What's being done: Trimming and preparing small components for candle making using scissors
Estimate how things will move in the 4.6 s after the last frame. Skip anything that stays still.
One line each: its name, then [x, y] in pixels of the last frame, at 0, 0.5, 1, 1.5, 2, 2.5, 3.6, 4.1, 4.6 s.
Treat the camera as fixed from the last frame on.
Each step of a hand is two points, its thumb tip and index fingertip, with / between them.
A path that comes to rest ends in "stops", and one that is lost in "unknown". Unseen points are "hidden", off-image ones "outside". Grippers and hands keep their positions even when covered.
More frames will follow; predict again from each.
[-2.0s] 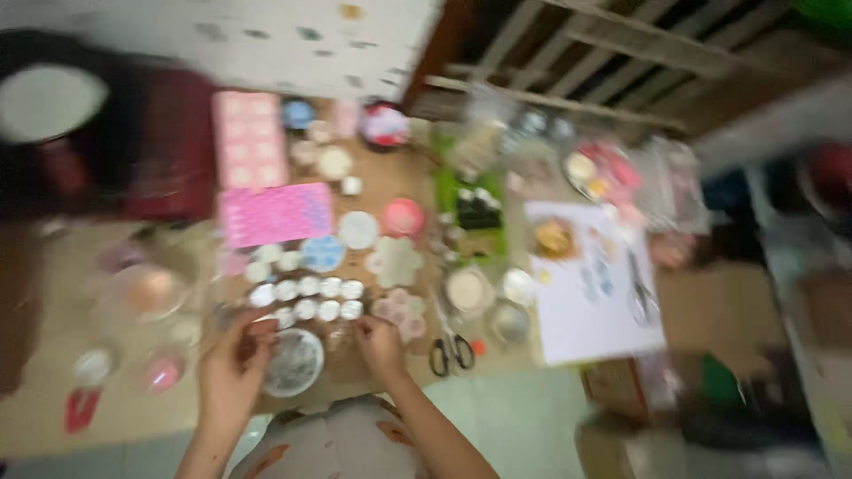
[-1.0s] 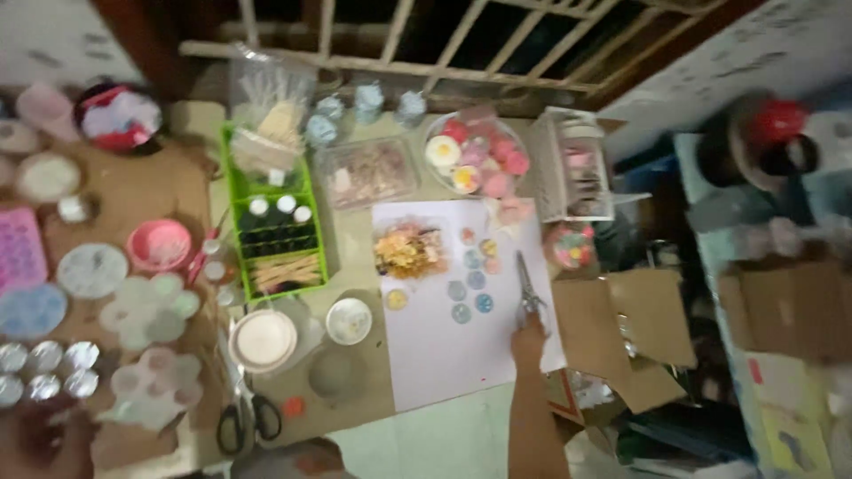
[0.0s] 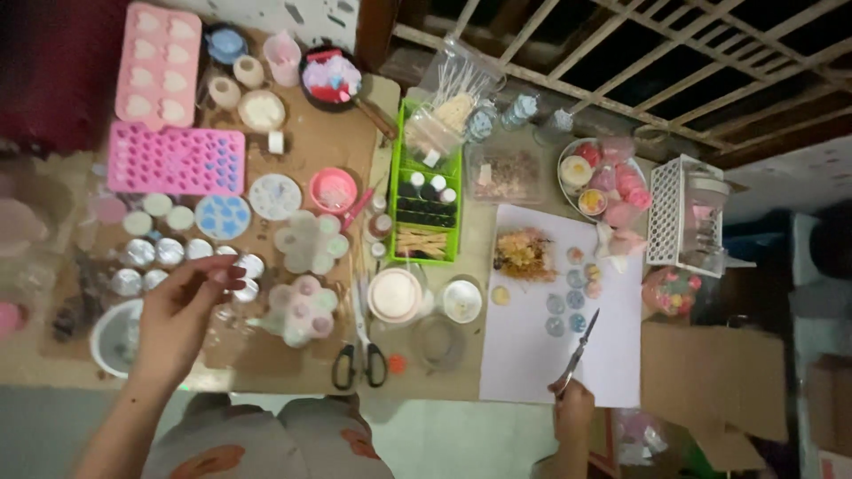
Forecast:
silver metal scissors: [575, 359] [357, 373] [374, 343] [346, 349] [346, 349] [346, 349] [379, 337] [239, 465] [213, 462]
short white candle wick: hidden hidden hidden hidden hidden [198, 336] [213, 346] [146, 379] [142, 396]
left hand: [222, 281]/[233, 265] [70, 269]/[86, 279] [100, 309]/[106, 292] [69, 307]/[78, 281] [100, 329]/[113, 311] [161, 352]/[181, 345] [175, 369]/[198, 345] [111, 402]/[143, 353] [102, 415]/[151, 358]
right hand: [563, 379]/[553, 387] [365, 404]/[373, 406] [380, 387]/[391, 374] [206, 366]/[218, 365] [211, 347]/[218, 341] [181, 345]/[186, 346] [376, 366]/[392, 358] outside outside

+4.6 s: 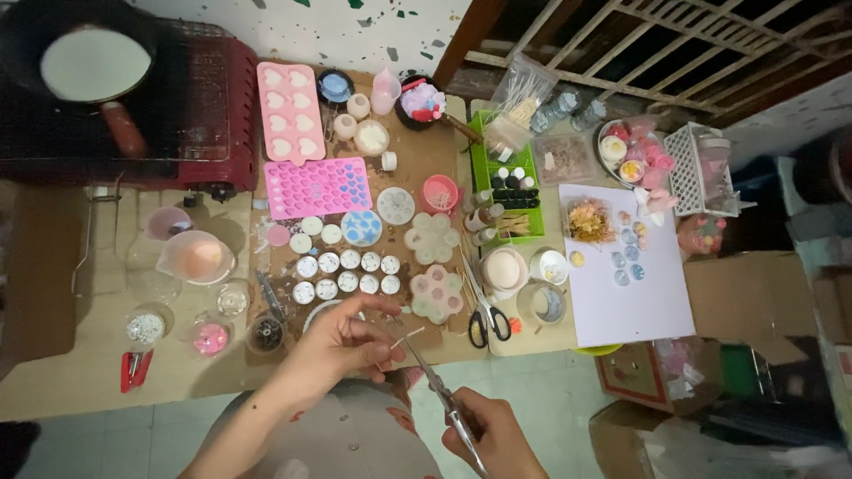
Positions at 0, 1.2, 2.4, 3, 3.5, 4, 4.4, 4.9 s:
silver metal scissors: [442, 392] [430, 406] [477, 293] [475, 303] stops
short white candle wick: [406, 337] [382, 352] [356, 278] [321, 294] [329, 297] [341, 299] [344, 304] [340, 335]
left hand: [388, 351]/[398, 311] [375, 375]/[405, 356] [356, 280]/[353, 260] [313, 315]/[325, 272] [297, 312]/[295, 295] [261, 333]/[265, 342] [279, 337]/[272, 335] [328, 339]/[314, 330]
right hand: [449, 439]/[456, 430] [436, 453]/[460, 453] [469, 311]/[487, 307] [329, 297]/[331, 288] [340, 298]/[341, 297] [352, 301]/[352, 293] [352, 308]/[354, 298] [344, 350]/[352, 346]

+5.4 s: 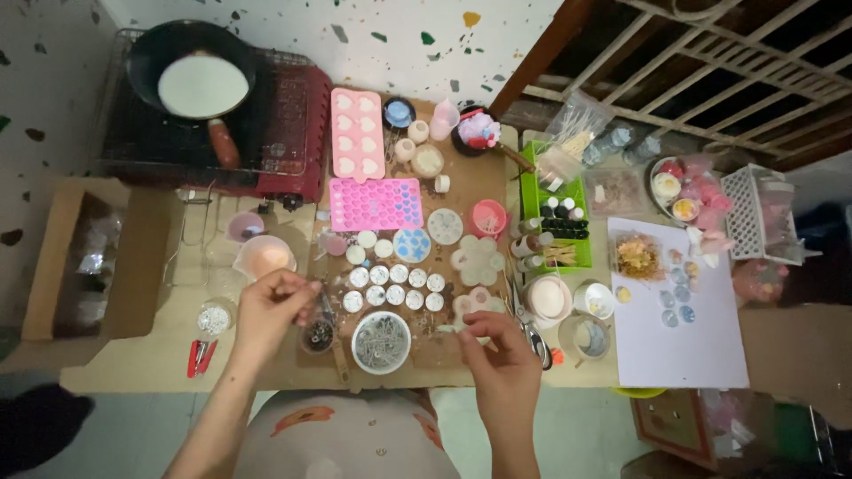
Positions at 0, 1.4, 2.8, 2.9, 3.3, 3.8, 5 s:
silver metal scissors: [530, 333] [530, 333] [530, 333] [530, 333] [530, 333] [530, 333] [542, 345]
short white candle wick: [451, 327] [462, 331] [448, 330] [449, 330] [456, 347] [449, 352] [470, 319]
small metal wick tab: [318, 286] [423, 308] [444, 330] [445, 331] [452, 352] [447, 361] [468, 320]
left hand: [314, 291]/[314, 290] [419, 309]/[420, 303] [441, 335]/[443, 332] [442, 336]/[445, 332] [445, 357]/[445, 359] [433, 360]/[443, 355] [456, 321]/[465, 311]
right hand: [461, 340]/[465, 336] [470, 347]/[474, 342] [446, 338]/[453, 326] [446, 341]/[453, 326] [456, 367]/[455, 361] [451, 368]/[456, 364] [536, 369]/[555, 360]

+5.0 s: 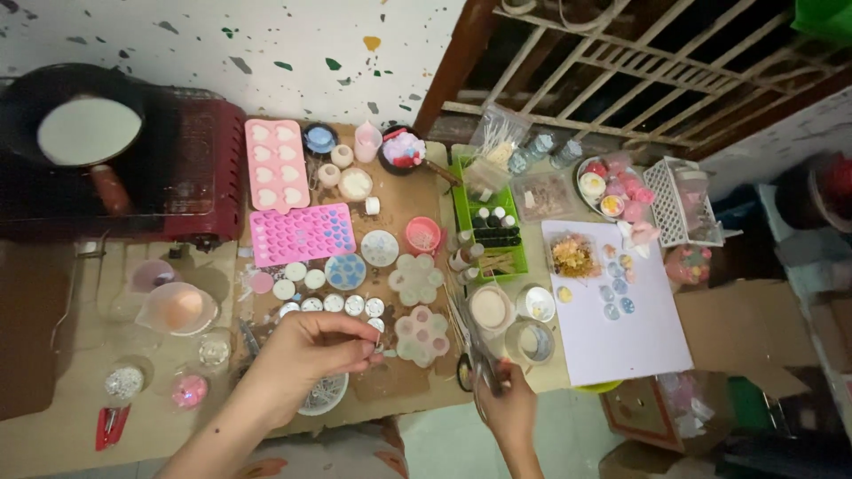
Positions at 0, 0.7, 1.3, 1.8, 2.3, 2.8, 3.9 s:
silver metal scissors: [481, 357] [430, 396] [427, 393] [430, 413] [413, 433] [401, 455] [376, 466]
short white candle wick: [379, 347] [356, 341] [349, 344] [369, 347] [344, 372] [329, 410] hidden
small metal wick tab: [377, 349] hidden hidden [353, 353] [334, 383] [319, 421] hidden
left hand: [363, 352]/[374, 340] [338, 344]/[356, 297] [321, 338]/[337, 295] [327, 360]/[349, 314] [327, 402]/[361, 352] [312, 443]/[333, 393] outside/[308, 472]
right hand: [474, 383]/[492, 371] [426, 442]/[465, 399] [431, 445]/[464, 406] outside/[444, 437] [438, 473]/[428, 456] outside/[427, 475] [411, 477]/[400, 470]

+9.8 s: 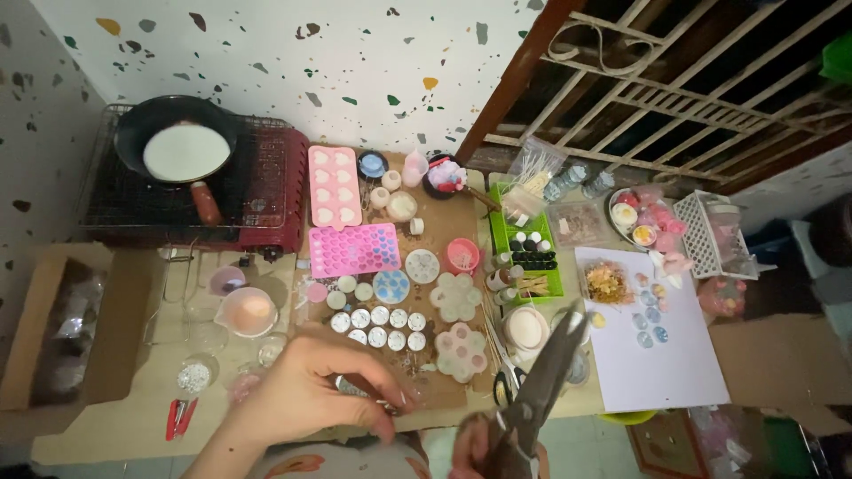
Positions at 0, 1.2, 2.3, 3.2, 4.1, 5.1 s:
silver metal scissors: [526, 406] [523, 354] [504, 376] [504, 359] [506, 371] [430, 457]
left hand: [395, 437]/[394, 407] [406, 402]/[413, 388] [407, 377]/[403, 372] [344, 383]/[345, 381] [360, 400]/[356, 397] [365, 390]/[375, 376]
right hand: [491, 456]/[480, 456] [431, 400]/[466, 389] [502, 398]/[516, 401] [502, 383]/[518, 376] [500, 400]/[514, 393] outside/[433, 476]

